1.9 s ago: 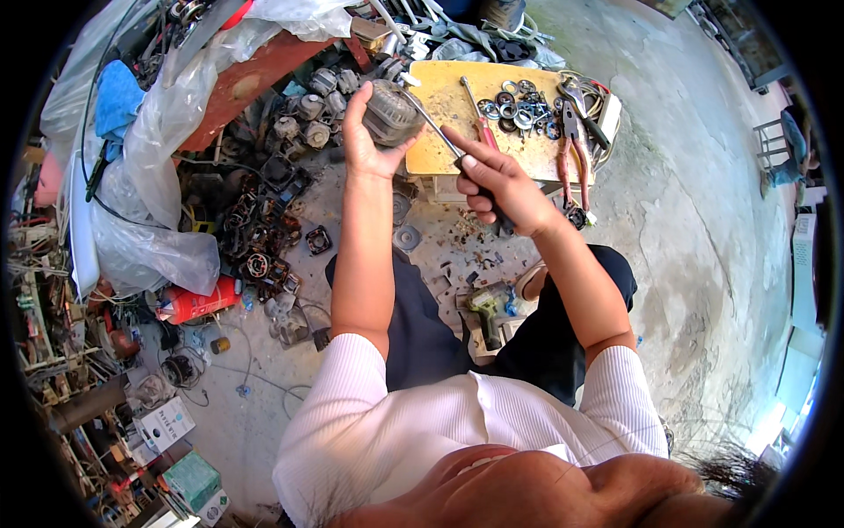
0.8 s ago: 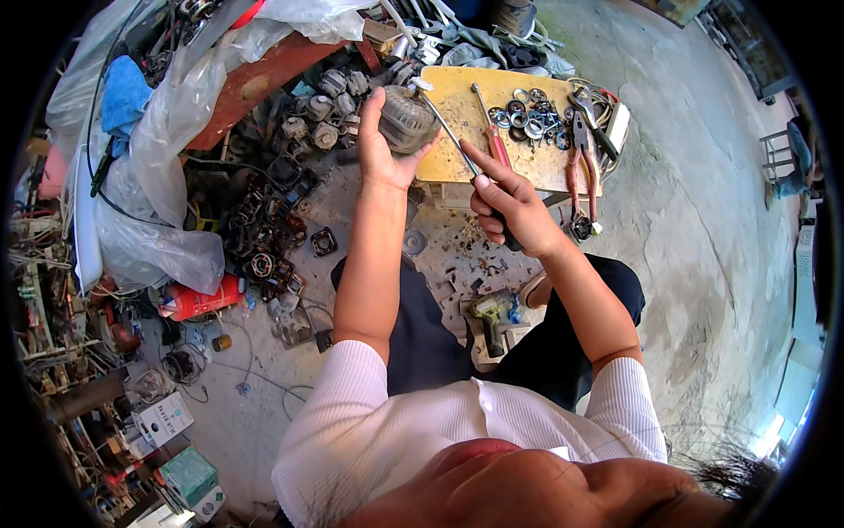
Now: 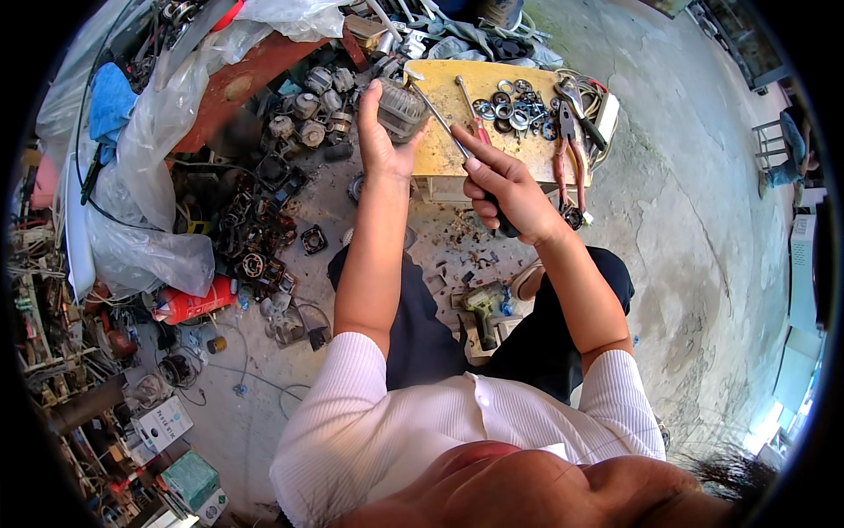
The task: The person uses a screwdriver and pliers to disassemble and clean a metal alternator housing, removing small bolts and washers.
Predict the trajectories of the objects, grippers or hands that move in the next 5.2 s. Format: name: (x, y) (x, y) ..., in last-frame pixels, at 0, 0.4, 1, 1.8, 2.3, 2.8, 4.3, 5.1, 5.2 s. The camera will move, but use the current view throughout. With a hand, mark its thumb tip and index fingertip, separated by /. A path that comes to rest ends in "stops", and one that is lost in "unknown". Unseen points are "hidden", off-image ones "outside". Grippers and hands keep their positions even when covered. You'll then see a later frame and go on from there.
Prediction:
gray metal motor housing: (400, 112) (403, 112) (407, 117) (399, 114) (392, 114) (397, 116) (398, 140) (423, 132) (425, 132)
dark-handled screwdriver: (467, 157) (469, 156) (450, 139) (456, 163) (438, 155) (457, 123) (460, 114) stops
red-handled pliers: (568, 145) (568, 145) (568, 145) (568, 145) (568, 145) (568, 145) (587, 122) (483, 180) (483, 180)
small white plastic cap: (414, 74) (415, 72) (414, 79) (420, 83) (416, 86) (416, 84) (420, 111) (447, 107) (453, 108)
left hand: (371, 81)/(388, 80) (371, 83)/(391, 79) (374, 93)/(397, 93) (371, 90)/(382, 85) (367, 90)/(372, 89) (380, 91)/(365, 103) (376, 110)/(395, 109) (395, 106)/(419, 101) (402, 107)/(424, 102)
right hand: (469, 161)/(453, 131) (472, 162)/(456, 132) (452, 164)/(455, 129) (461, 166)/(448, 137) (437, 179)/(437, 144) (455, 150)/(467, 113) (603, 126)/(579, 105) (492, 224)/(475, 198) (491, 224)/(473, 202)

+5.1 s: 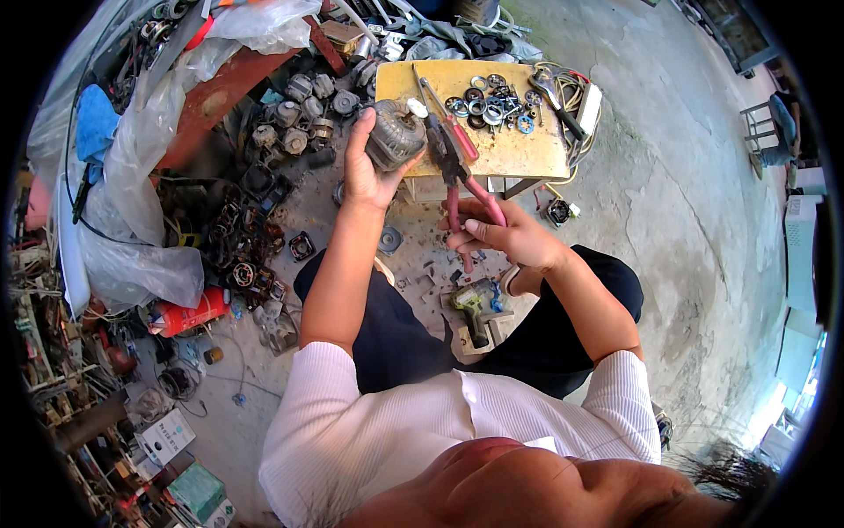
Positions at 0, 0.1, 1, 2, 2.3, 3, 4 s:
gray metal motor housing: (394, 135) (397, 135) (387, 134) (389, 154) (391, 176) (367, 173) (390, 142)
red-handled pliers: (458, 178) (457, 178) (465, 177) (469, 216) (474, 239) (473, 241) (539, 147)
small white plastic cap: (417, 108) (423, 108) (436, 128) (438, 158) (439, 185) (427, 198) hidden
left hand: (364, 111)/(390, 103) (371, 111)/(395, 104) (401, 131)/(372, 97) (412, 175)/(391, 122) (407, 200)/(397, 142) (361, 158)/(375, 136) (350, 116)/(398, 105)
right hand: (467, 222)/(450, 197) (465, 222)/(448, 201) (483, 204)/(466, 175) (477, 235)/(462, 258) (484, 253)/(468, 279) (482, 267)/(473, 272) (529, 175)/(541, 163)

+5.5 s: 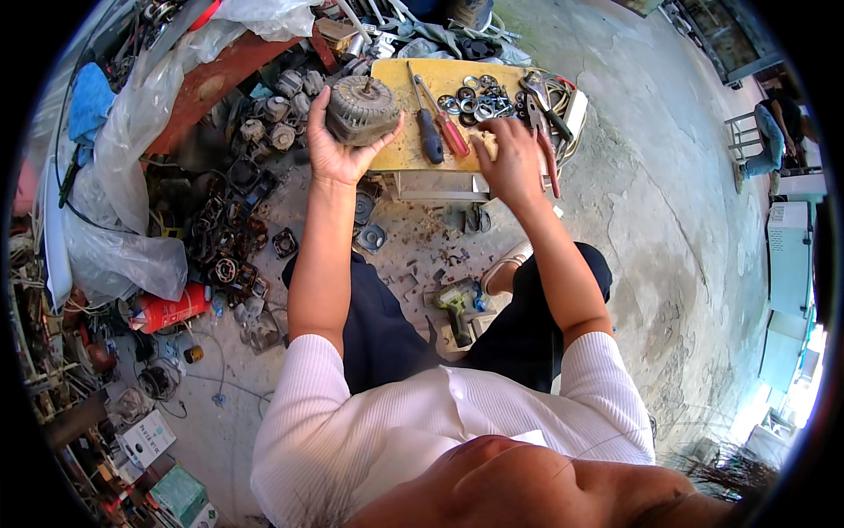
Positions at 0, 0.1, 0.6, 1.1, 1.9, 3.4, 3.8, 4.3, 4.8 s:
gray metal motor housing: (361, 111) (359, 109) (364, 110) (374, 108) (371, 125) (389, 146) (389, 143) (389, 140) (400, 139)
ratchet wrench with black grip: (550, 111) (550, 111) (550, 111) (550, 111) (563, 84) (461, 147) (453, 165) (436, 146) (443, 122)
red-handled socket driver: (440, 116) (440, 116) (439, 111) (402, 113) stops
left hand: (323, 88)/(356, 79) (322, 89)/(353, 79) (330, 95)/(355, 91) (339, 92)/(367, 92) (376, 117)/(350, 102) (391, 169)/(369, 109) (419, 168)/(373, 114) (408, 171)/(374, 113) (419, 168)/(381, 114)
right hand: (473, 140)/(484, 127) (446, 141)/(458, 125) (439, 146)/(455, 121) (477, 111)/(485, 97) (564, 102)/(573, 99) (458, 143)/(441, 134) (450, 158)/(440, 139) (435, 156)/(429, 131) (443, 126)/(439, 125)

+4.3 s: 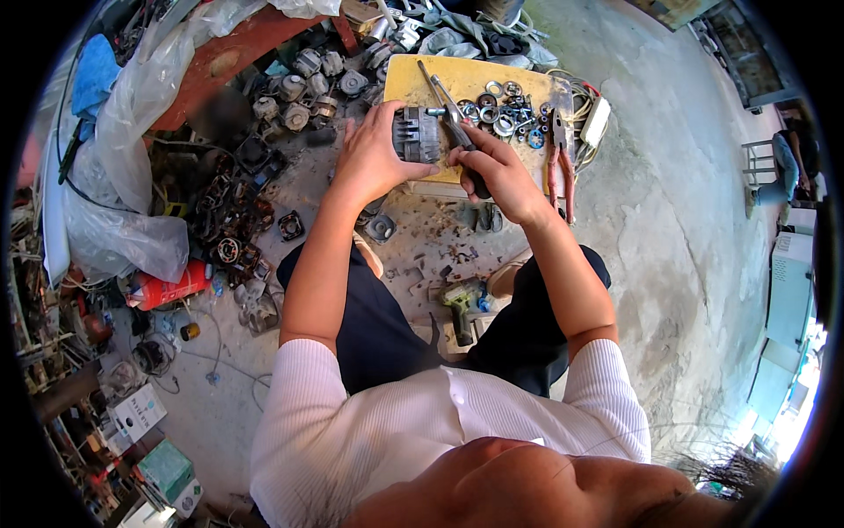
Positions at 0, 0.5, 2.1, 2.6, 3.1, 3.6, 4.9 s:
gray metal motor housing: (414, 135) (426, 135) (435, 132) (436, 132) (431, 133) (437, 132) (427, 136)
ratchet wrench with black grip: (466, 148) (480, 124) (467, 101) (462, 129) (478, 102) (463, 143) (490, 167)
left hand: (430, 169)/(401, 104) (442, 167)/(407, 106) (443, 164)/(422, 99) (445, 163)/(421, 100) (445, 163)/(408, 108) (449, 163)/(413, 111) (436, 163)/(418, 102)
right hand: (461, 157)/(456, 129) (474, 127)/(468, 125) (461, 107)/(464, 119) (465, 148)/(472, 115) (466, 96)/(460, 107) (466, 155)/(468, 114) (473, 156)/(463, 161)

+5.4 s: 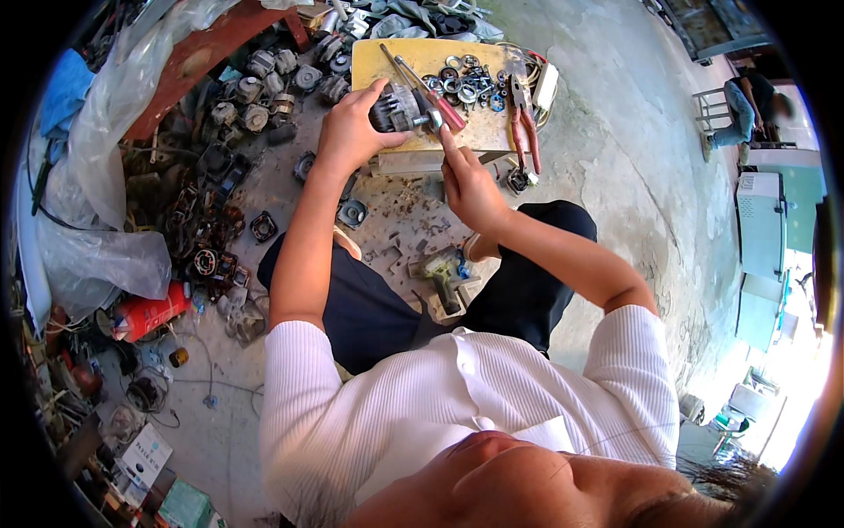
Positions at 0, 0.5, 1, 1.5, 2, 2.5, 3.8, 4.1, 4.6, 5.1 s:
ratchet wrench with black grip: (447, 148) (456, 148) (461, 134) (456, 120) (444, 145) (454, 154) (451, 112) (443, 108) (437, 145) (450, 137)
left hand: (406, 134)/(385, 78) (408, 133)/(388, 76) (410, 135)/(388, 78) (407, 133)/(390, 77) (409, 126)/(381, 82) (394, 99)/(376, 84) (402, 131)/(376, 72) (399, 133)/(373, 75) stops
right hand: (446, 171)/(446, 129) (453, 158)/(446, 132) (456, 139)/(444, 127) (456, 136)/(451, 133) (438, 167)/(450, 123) (449, 169)/(455, 133) (433, 116)/(445, 126) (423, 111)/(430, 119) (439, 159)/(434, 120) (446, 136)/(432, 115)

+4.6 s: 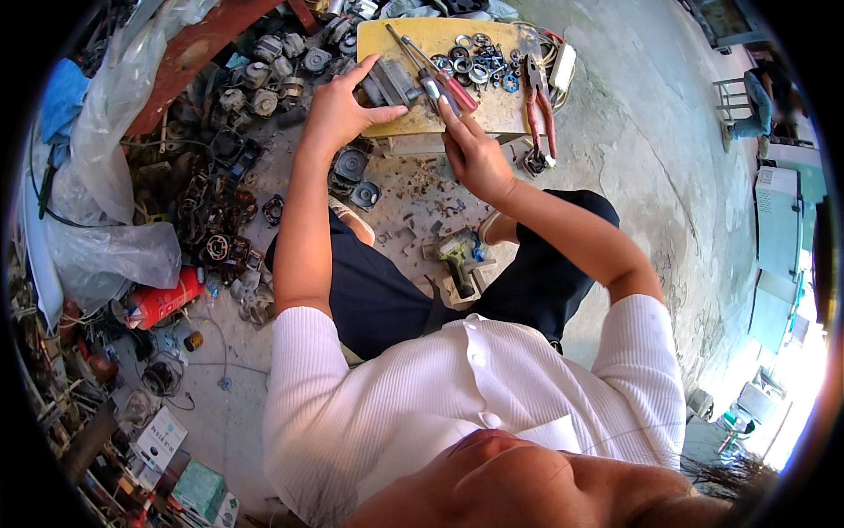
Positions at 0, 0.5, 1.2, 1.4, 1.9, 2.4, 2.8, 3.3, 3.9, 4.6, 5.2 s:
gray metal motor housing: (388, 84) (390, 86) (393, 86) (394, 86) (402, 100) (400, 79) (396, 74) (401, 72) (399, 65) (403, 67) (378, 64)
ratchet wrench with black grip: (447, 127) (460, 119) (452, 127) (447, 130) (449, 118) (465, 81) (462, 112) (472, 96) (463, 47) (468, 79) (443, 87)
left hand: (399, 114)/(374, 59) (401, 118)/(377, 57) (405, 117)/(382, 56) (404, 112)/(384, 54) (402, 100)/(391, 65) (399, 57)/(392, 49) (389, 50)/(384, 45) (392, 44)/(389, 35) (417, 81)/(376, 24) (416, 89)/(395, 31) (400, 86)/(365, 35)
right hand: (450, 141)/(443, 101) (455, 118)/(441, 95) (456, 148)/(447, 105) (445, 143)/(444, 106) (448, 135)/(446, 94) (460, 95)/(466, 60) (458, 123)/(453, 94) (461, 88)/(447, 80) (452, 41)/(446, 56) (459, 86)/(442, 70) (443, 95)/(433, 70)

